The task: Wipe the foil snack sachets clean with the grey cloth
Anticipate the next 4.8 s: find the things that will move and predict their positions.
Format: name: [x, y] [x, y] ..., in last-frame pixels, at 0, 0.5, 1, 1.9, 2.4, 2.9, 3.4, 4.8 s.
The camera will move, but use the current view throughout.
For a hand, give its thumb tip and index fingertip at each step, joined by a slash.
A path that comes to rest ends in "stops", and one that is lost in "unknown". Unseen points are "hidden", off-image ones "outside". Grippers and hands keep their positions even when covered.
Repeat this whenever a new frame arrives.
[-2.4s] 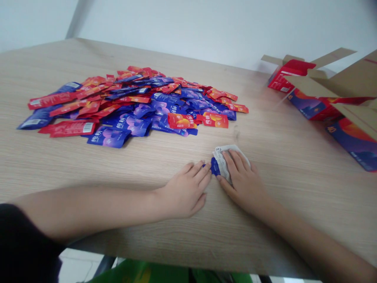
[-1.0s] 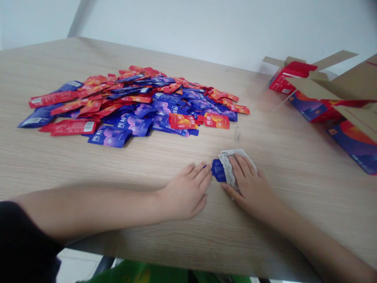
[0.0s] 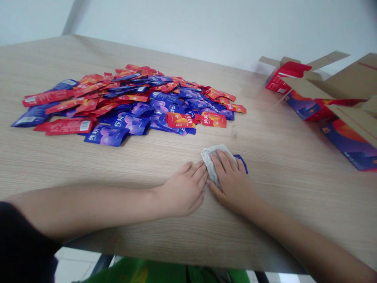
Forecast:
grey cloth: [217, 159] [230, 160] [235, 161] [217, 159] [225, 158] [230, 158] [218, 159] [218, 160]
right hand: [210, 179]/[211, 157] [220, 175]/[226, 155] [224, 176]/[230, 154] [213, 178]/[211, 157] [219, 172]/[221, 154] [221, 170]/[225, 152] [211, 178]/[213, 157] [212, 180]/[213, 158]

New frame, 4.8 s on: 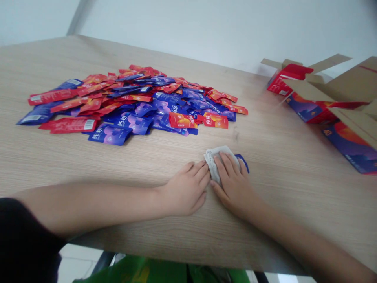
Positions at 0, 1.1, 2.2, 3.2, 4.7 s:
grey cloth: [220, 160] [231, 160] [238, 161] [226, 161] [233, 160]
right hand: [214, 180]/[215, 158] [220, 176]/[227, 155] [223, 177]/[235, 155] [215, 183]/[221, 158] [219, 180]/[228, 155]

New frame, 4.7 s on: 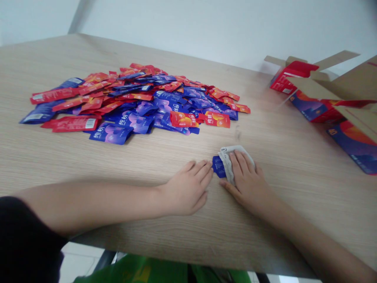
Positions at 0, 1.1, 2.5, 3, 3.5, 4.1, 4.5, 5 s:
grey cloth: [235, 160] [240, 161] [232, 158] [233, 156] [222, 159] [231, 153] [238, 147] [223, 152]
blue foil sachet: [226, 165] [226, 166] [226, 164] [226, 163] [229, 163] [224, 162] [218, 145] [209, 132]
left hand: [208, 194]/[213, 173] [207, 195]/[214, 173] [207, 194]/[214, 173] [207, 194]/[216, 172] [208, 194]/[214, 174] [208, 192]/[213, 168] [209, 172]/[204, 149] [197, 145]/[194, 130]
right hand: [220, 180]/[230, 154] [225, 178]/[236, 154] [226, 170]/[225, 152] [223, 174]/[228, 151] [215, 181]/[216, 157] [237, 164]/[228, 150] [242, 155]/[235, 139] [230, 165]/[218, 151]

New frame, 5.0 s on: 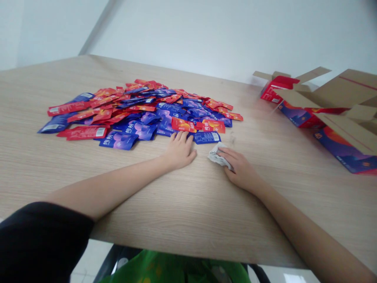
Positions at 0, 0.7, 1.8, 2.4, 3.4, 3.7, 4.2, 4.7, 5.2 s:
grey cloth: [220, 156] [220, 155] [221, 156] [229, 151] [229, 151] [230, 152] [217, 153] [214, 162] [235, 164]
blue foil sachet: [174, 132] [174, 132] [185, 126] [211, 166] [210, 167] [211, 166] [217, 169] [221, 169] [221, 171]
orange-red foil sachet: [184, 125] [187, 124] [185, 119] [188, 133] stops
left hand: [196, 149]/[193, 137] [171, 129]/[178, 119] [175, 121]/[179, 124] [213, 192]/[213, 173] [202, 173]/[200, 167] [201, 173]/[203, 165] [208, 184]/[208, 177] [207, 188]/[202, 183] [207, 187]/[206, 179]
right hand: [227, 167]/[216, 155] [226, 168]/[217, 155] [227, 169]/[216, 156] [230, 163]/[225, 150] [232, 161]/[227, 149] [231, 161]/[226, 150] [219, 165]/[214, 149] [211, 179]/[204, 162] [227, 176]/[229, 160]

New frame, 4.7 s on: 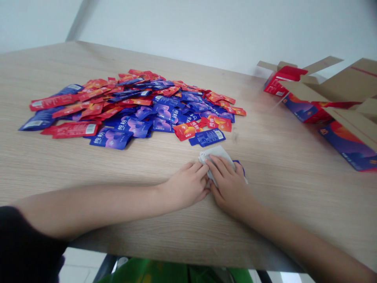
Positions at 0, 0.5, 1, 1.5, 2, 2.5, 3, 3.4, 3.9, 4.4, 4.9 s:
grey cloth: [215, 161] [237, 164] [228, 162] [229, 162] [229, 160] [229, 160] [222, 158] [226, 156] [209, 163] [228, 161] [214, 163]
blue foil sachet: [224, 171] [223, 172] [215, 173] [215, 172] [216, 173] [216, 170] [214, 169] [216, 170] [223, 169] [217, 170] [220, 169]
left hand: [208, 189]/[203, 183] [208, 189]/[207, 180] [202, 155]/[211, 146] [203, 161]/[204, 153] [196, 197]/[203, 180] [204, 197]/[204, 175] [203, 197]/[201, 174] [205, 198]/[202, 175] [204, 198]/[202, 184] [205, 197]/[204, 177] [203, 198]/[203, 179]
right hand: [212, 179]/[205, 162] [229, 176]/[231, 158] [223, 178]/[221, 158] [222, 177]/[221, 158] [224, 177]/[222, 158] [222, 176]/[223, 157] [219, 177]/[214, 158] [233, 165]/[224, 152] [207, 183]/[199, 165] [221, 175]/[221, 156] [209, 180]/[206, 161]

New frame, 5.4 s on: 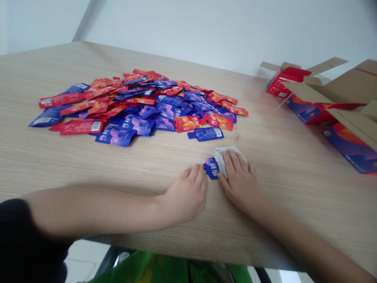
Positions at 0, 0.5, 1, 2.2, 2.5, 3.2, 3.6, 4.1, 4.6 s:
grey cloth: [229, 160] [227, 159] [238, 153] [223, 160] [228, 159] [227, 160] [227, 160] [221, 161] [225, 160]
right hand: [220, 173]/[224, 155] [215, 171]/[218, 154] [242, 160]/[234, 144] [218, 171]/[220, 153] [223, 167]/[227, 150] [221, 172]/[224, 154] [218, 170]/[221, 153] [216, 174]/[217, 155] [218, 171]/[219, 154]

